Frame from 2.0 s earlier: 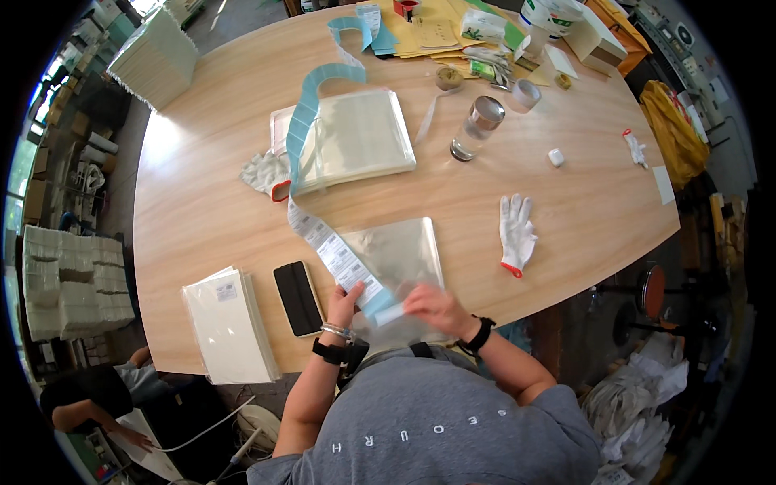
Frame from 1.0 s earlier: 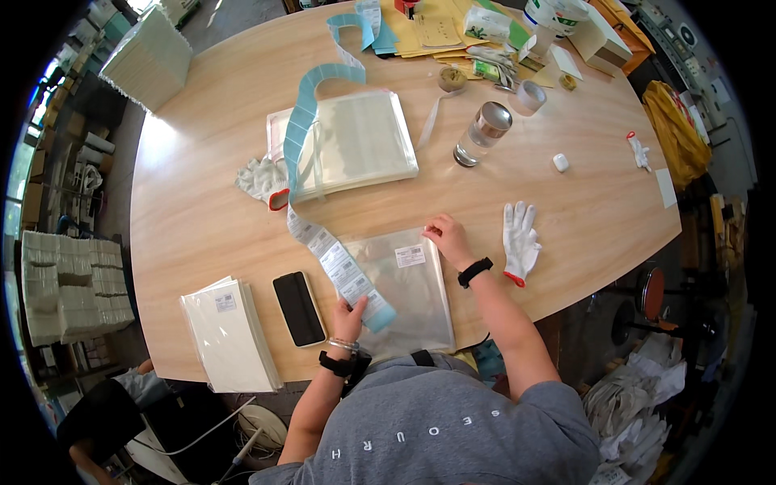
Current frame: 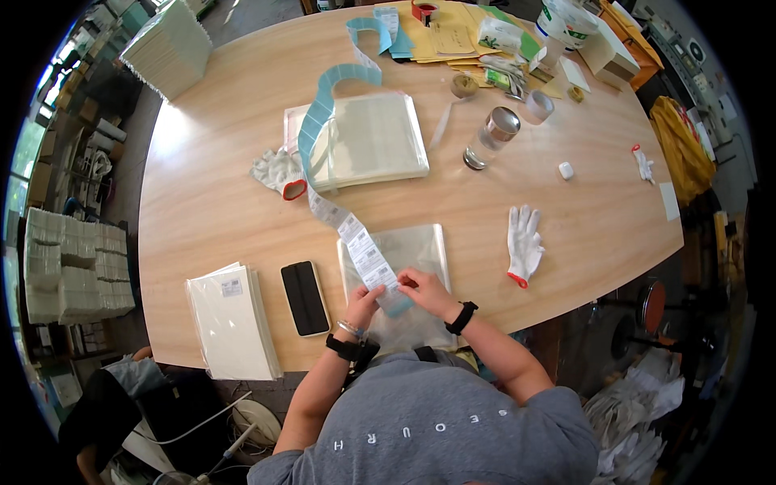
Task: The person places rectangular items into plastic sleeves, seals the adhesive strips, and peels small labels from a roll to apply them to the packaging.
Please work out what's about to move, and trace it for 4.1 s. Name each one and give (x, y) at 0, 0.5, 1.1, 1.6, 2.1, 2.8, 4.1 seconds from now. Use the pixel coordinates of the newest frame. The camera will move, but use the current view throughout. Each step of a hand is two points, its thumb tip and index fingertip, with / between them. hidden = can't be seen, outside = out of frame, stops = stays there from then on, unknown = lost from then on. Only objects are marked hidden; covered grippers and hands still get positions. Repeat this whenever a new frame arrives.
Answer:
small white printed label: (384, 284) (395, 304) (416, 250) (417, 250) hidden hidden hidden
small white printed label: hidden hidden hidden (380, 284) (384, 284) (416, 277) hidden
right hand: (400, 288)/(398, 281) (414, 307)/(413, 305) (425, 245)/(430, 235) (436, 233)/(440, 232) (408, 288)/(408, 283) (428, 276)/(424, 272) (421, 284)/(418, 281)

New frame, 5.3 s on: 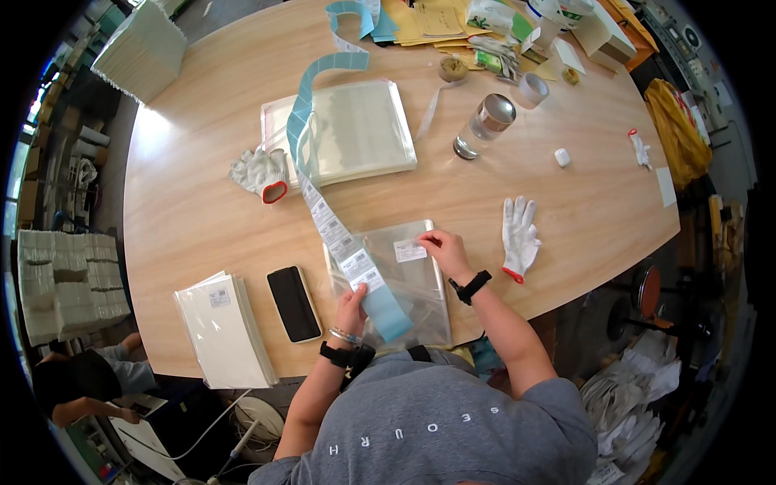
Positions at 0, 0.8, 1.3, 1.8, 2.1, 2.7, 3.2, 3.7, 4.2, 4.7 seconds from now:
long label strip with blue backing: (344, 247) (345, 245) (355, 243) (344, 252) (343, 250) (345, 248) (352, 247) (361, 247) (345, 249) (348, 248)
small white printed label: (369, 283) (368, 282) (372, 282) (406, 276) (411, 248) (410, 247) hidden hidden hidden hidden
small white printed label: hidden hidden hidden hidden hidden (368, 285) (375, 284) (377, 283) (408, 252) (408, 249)
right hand: (424, 241)/(422, 239) (422, 237)/(424, 236) (392, 292)/(387, 282) (420, 283)/(416, 278) (423, 242)/(421, 239) (424, 227)/(428, 225) (402, 309)/(399, 310) (396, 297)/(392, 292) (420, 242)/(419, 240) (417, 229)/(424, 220)

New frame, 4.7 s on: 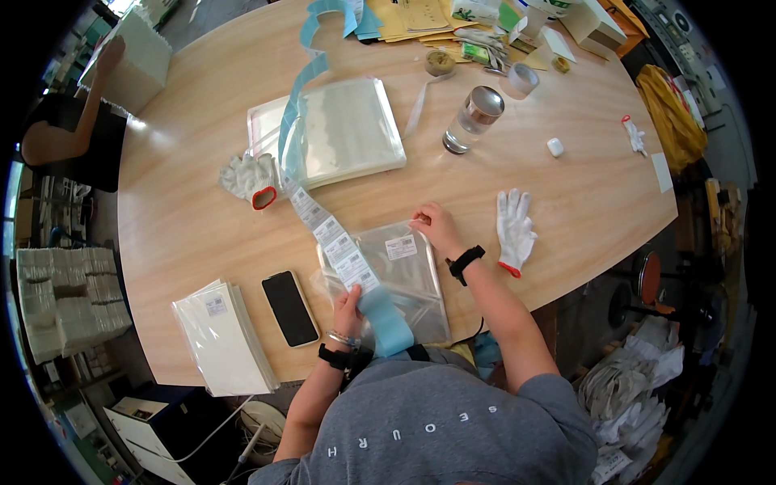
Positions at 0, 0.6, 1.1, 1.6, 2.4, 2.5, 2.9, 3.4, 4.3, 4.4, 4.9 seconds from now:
long label strip with blue backing: (341, 250) (341, 248) (360, 244) (338, 249) (338, 250) (337, 248) (337, 247) (343, 246) (342, 256) stops
small white printed label: hidden (362, 283) (375, 281) (392, 297) (402, 246) (402, 246) (401, 252) hidden hidden hidden hidden
small white printed label: hidden hidden hidden hidden hidden hidden hidden (367, 281) (407, 266) (411, 256) (400, 247)
left hand: (356, 287)/(366, 289) (353, 288)/(363, 284) (372, 292)/(379, 285) (357, 283)/(367, 283) stops
right hand: (410, 227)/(416, 218) (413, 238)/(418, 235) (392, 284)/(386, 273) (411, 286)/(410, 280) (413, 223)/(419, 222) (413, 222)/(420, 221) (412, 234)/(414, 228) (396, 304)/(393, 300) (418, 273)/(419, 268) (422, 259)/(423, 256) (411, 238)/(414, 231)

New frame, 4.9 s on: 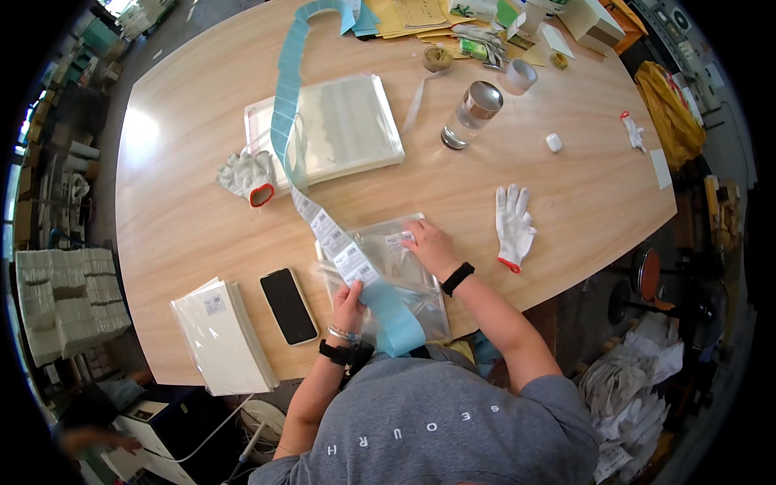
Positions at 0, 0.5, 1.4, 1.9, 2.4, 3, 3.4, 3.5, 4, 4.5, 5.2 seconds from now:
long label strip with blue backing: (341, 250) (341, 246) (356, 239) (343, 248) (345, 248) (348, 251) (350, 247) (353, 245) (346, 254) (346, 253) (356, 243)
small white printed label: hidden (362, 276) (376, 275) (402, 245) (402, 241) hidden hidden hidden hidden hidden hidden
small white printed label: hidden hidden hidden hidden hidden (368, 277) (371, 277) (373, 275) (406, 243) (403, 241) hidden
right hand: (411, 234)/(414, 226) (417, 222)/(420, 220) (397, 288)/(388, 282) (415, 238)/(412, 235) (412, 222)/(418, 212) (402, 296)/(403, 293) (395, 286)/(386, 277) (396, 287)/(387, 281) (416, 236)/(414, 233) (414, 222)/(420, 215) (395, 281)/(394, 275)

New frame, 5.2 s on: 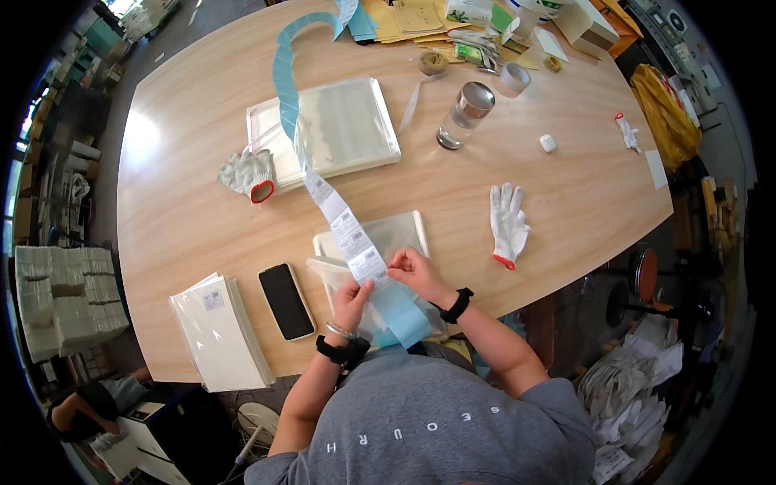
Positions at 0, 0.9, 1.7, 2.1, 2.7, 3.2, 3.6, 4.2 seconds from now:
long label strip with blue backing: (353, 240) (341, 251) (343, 246) (356, 241) (345, 248) (344, 249) (345, 248) (359, 241)
small white printed label: (370, 270) (398, 241) (398, 241) hidden hidden hidden hidden hidden
small white printed label: hidden hidden hidden (371, 272) (397, 250) (395, 240) (397, 240) hidden
left hand: (366, 284)/(371, 280) (351, 277)/(359, 278) (354, 280)/(361, 280) (365, 282)/(371, 282) (351, 275)/(361, 275) (351, 275)/(360, 280) (351, 277)/(361, 276) (369, 285)/(374, 280)
right hand: (390, 277)/(390, 272) (409, 233)/(409, 229) (412, 230)/(411, 228) (389, 276)/(386, 266) (413, 257)/(410, 254) (404, 236)/(407, 219) (408, 222)/(411, 218) (391, 274)/(388, 268)

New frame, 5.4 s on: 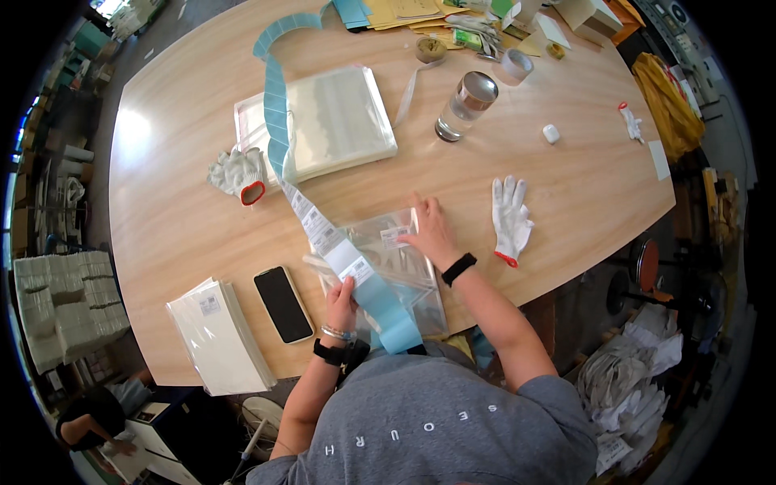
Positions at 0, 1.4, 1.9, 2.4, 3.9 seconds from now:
small white printed label: hidden (374, 303) (397, 240) (395, 240) hidden
right hand: (406, 222)/(413, 212) (398, 294)/(392, 290) (405, 235)/(405, 226) (407, 214)/(413, 212) (385, 278)/(377, 265)

